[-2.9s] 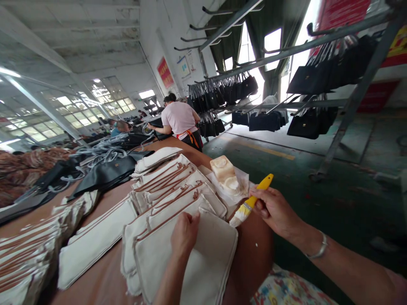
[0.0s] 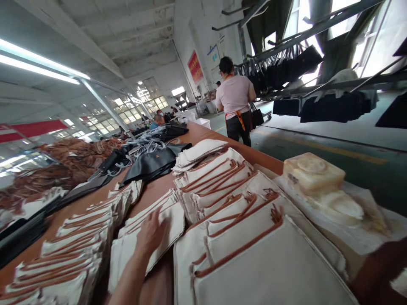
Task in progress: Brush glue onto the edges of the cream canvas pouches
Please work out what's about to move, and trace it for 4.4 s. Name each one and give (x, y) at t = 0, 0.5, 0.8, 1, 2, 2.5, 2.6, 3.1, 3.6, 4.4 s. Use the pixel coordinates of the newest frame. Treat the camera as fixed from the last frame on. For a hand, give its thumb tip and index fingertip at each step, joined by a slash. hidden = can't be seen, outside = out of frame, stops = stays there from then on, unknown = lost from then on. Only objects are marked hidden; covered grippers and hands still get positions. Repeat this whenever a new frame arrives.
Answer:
cream canvas pouch with brown zipper: (270, 275) (270, 275) (270, 275) (270, 275) outside outside outside outside outside outside

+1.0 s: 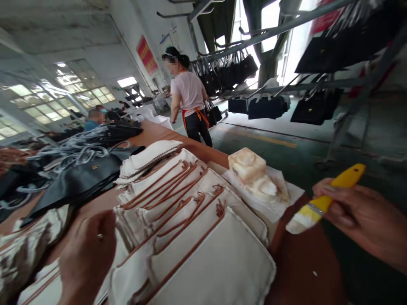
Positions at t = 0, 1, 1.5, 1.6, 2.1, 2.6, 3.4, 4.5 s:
yellow-handled glue brush: (323, 202) outside outside outside outside (353, 284) outside outside
cream canvas pouch with brown zipper: (213, 267) outside outside outside outside outside outside outside
left hand: (121, 221)/(119, 217) (227, 285)/(221, 289) outside outside outside/(246, 293) outside outside unknown
right hand: (329, 185)/(332, 193) outside outside outside outside/(397, 289) (345, 281)/(341, 288) outside outside

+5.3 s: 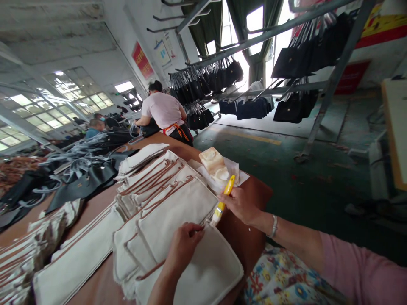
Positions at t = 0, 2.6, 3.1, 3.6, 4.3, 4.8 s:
yellow-handled glue brush: (223, 202) hidden (229, 164) (223, 170) (235, 164) (245, 164)
cream canvas pouch with brown zipper: (194, 271) (78, 251) (88, 239) stops
cream canvas pouch with brown zipper: (173, 216) (173, 216) (181, 213) (176, 216) (182, 218) (181, 223)
left hand: (204, 231)/(204, 231) (106, 213)/(102, 214) (187, 184)/(185, 185) (172, 202)/(171, 202) (177, 198)/(175, 201) (187, 192)/(186, 187)

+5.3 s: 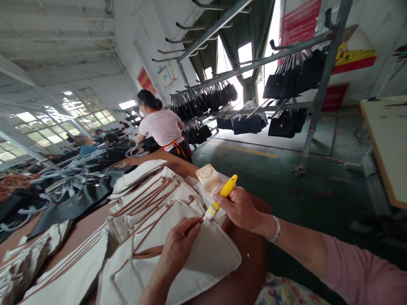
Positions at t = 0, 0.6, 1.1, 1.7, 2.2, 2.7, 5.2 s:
yellow-handled glue brush: (220, 198) (230, 193) (230, 216) (297, 175) (240, 212) (212, 199) (225, 203)
cream canvas pouch with brown zipper: (191, 263) (195, 272) (196, 279) (146, 295) (181, 284) (200, 280) (82, 267)
left hand: (200, 223)/(204, 220) (210, 249)/(211, 247) (209, 251)/(209, 254) (77, 229)/(119, 250) (182, 234)/(181, 246) (197, 238)/(200, 240) (118, 231)/(117, 239)
right hand: (216, 195)/(217, 200) (223, 195)/(224, 199) (224, 209)/(230, 217) (293, 165)/(298, 173) (237, 203)/(240, 205) (207, 195)/(213, 203) (222, 194)/(226, 198)

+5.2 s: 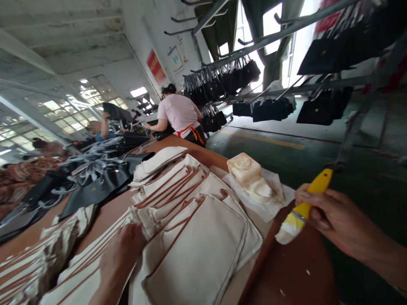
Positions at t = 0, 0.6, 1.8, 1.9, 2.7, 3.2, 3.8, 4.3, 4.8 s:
yellow-handled glue brush: (305, 207) (381, 216) (347, 199) (328, 191) (321, 194) (370, 215) outside (309, 177) (284, 183)
cream canvas pouch with brown zipper: (198, 254) (206, 259) (226, 261) (235, 263) (264, 300) outside hidden (227, 296) (239, 299)
left hand: (145, 224)/(144, 233) (199, 222)/(194, 224) (240, 214)/(236, 216) (248, 217)/(246, 217) (288, 259)/(278, 253) (298, 280)/(288, 280) unknown
right hand: (300, 194)/(301, 199) (377, 200)/(365, 207) (354, 192)/(339, 196) (328, 185)/(318, 191) (313, 192)/(311, 201) (354, 210)/(355, 219) outside (305, 177)/(299, 179) (280, 187)/(277, 189)

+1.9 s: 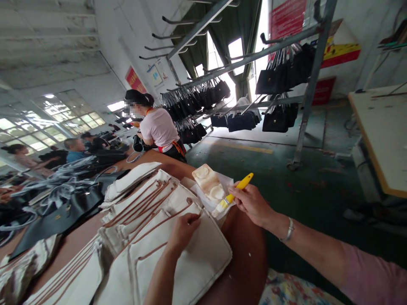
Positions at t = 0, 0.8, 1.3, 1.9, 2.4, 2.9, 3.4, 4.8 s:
yellow-handled glue brush: (234, 192) (228, 195) (238, 204) (275, 175) (233, 183) (223, 189) (231, 209) (223, 245)
cream canvas pouch with brown zipper: (183, 258) (185, 273) (185, 284) outside (176, 287) (184, 287) outside outside
left hand: (200, 221)/(200, 221) (210, 244)/(210, 243) (213, 256)/(210, 259) (85, 223)/(128, 260) (160, 259)/(162, 261) (180, 253)/(183, 257) (186, 266)/(189, 256) outside
right hand: (230, 189)/(232, 193) (222, 194)/(224, 201) (229, 203)/(234, 208) (275, 164)/(280, 170) (229, 184)/(229, 186) (220, 193)/(220, 195) (227, 212)/(227, 213) (211, 241)/(215, 240)

